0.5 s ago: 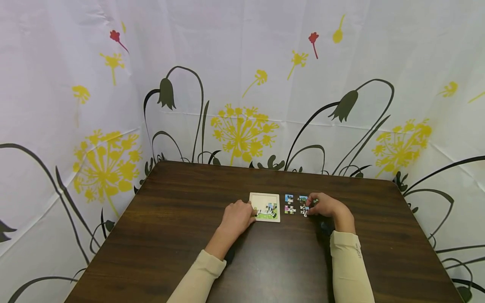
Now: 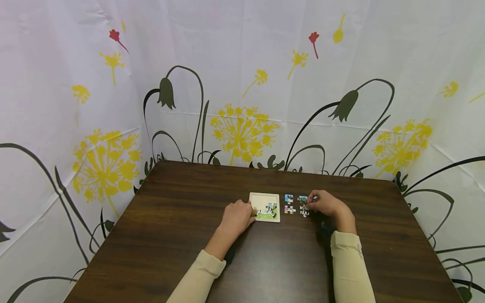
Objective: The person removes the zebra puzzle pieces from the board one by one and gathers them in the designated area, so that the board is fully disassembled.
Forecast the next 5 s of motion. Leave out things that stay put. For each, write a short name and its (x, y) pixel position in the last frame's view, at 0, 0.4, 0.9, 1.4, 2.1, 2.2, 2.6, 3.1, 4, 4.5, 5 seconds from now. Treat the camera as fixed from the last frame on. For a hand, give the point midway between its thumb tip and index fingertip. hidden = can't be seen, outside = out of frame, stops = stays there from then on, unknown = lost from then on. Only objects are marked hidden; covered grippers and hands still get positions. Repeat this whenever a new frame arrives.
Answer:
blue-green puzzle piece with stripes: (271, 207) (271, 207) (270, 207) (270, 206) (271, 206) (271, 206) (273, 205) (298, 198) (318, 211) stops
right hand: (296, 205) (273, 203) (260, 206) (260, 205) (261, 205) (262, 204) (266, 202) (292, 195) (311, 205) (310, 209) (311, 209)

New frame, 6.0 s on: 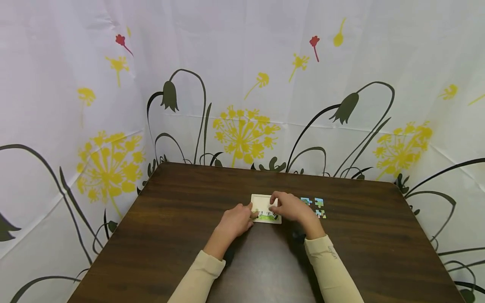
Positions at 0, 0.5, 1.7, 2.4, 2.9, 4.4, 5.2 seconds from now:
green grass corner puzzle piece: (258, 217) (258, 217) (257, 214) (257, 213) (255, 214) (292, 215) (292, 221)
left hand: (246, 216) (246, 213) (243, 205) stops
right hand: (261, 206) (249, 211) (247, 213) (248, 210) (249, 209) (285, 210) (284, 213)

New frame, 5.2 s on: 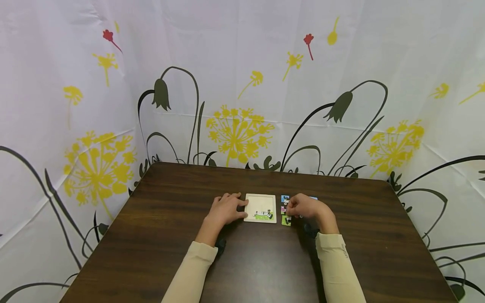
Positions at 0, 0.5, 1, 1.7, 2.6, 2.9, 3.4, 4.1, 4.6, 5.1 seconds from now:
grass puzzle piece with zebra legs: (261, 217) (261, 217) (261, 217) (261, 217) (259, 216) (260, 216) (261, 215) (282, 214) (300, 225) (301, 224)
right hand: (279, 213) (279, 211) (264, 208) (253, 214) (254, 213) (254, 211) (255, 209) (278, 210) (294, 219) (296, 218)

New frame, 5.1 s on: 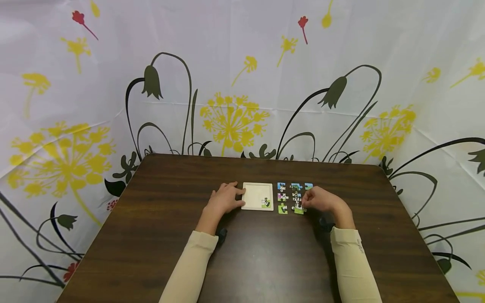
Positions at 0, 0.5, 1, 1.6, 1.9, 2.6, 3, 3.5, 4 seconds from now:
green corner puzzle piece with dark patch: (266, 203) (266, 203) (266, 203) (266, 202) (266, 203) (268, 204) (276, 201) (306, 200) (316, 211)
right hand: (293, 205) (291, 202) (266, 199) (256, 203) (256, 202) (262, 201) (271, 199) (293, 196) (309, 206)

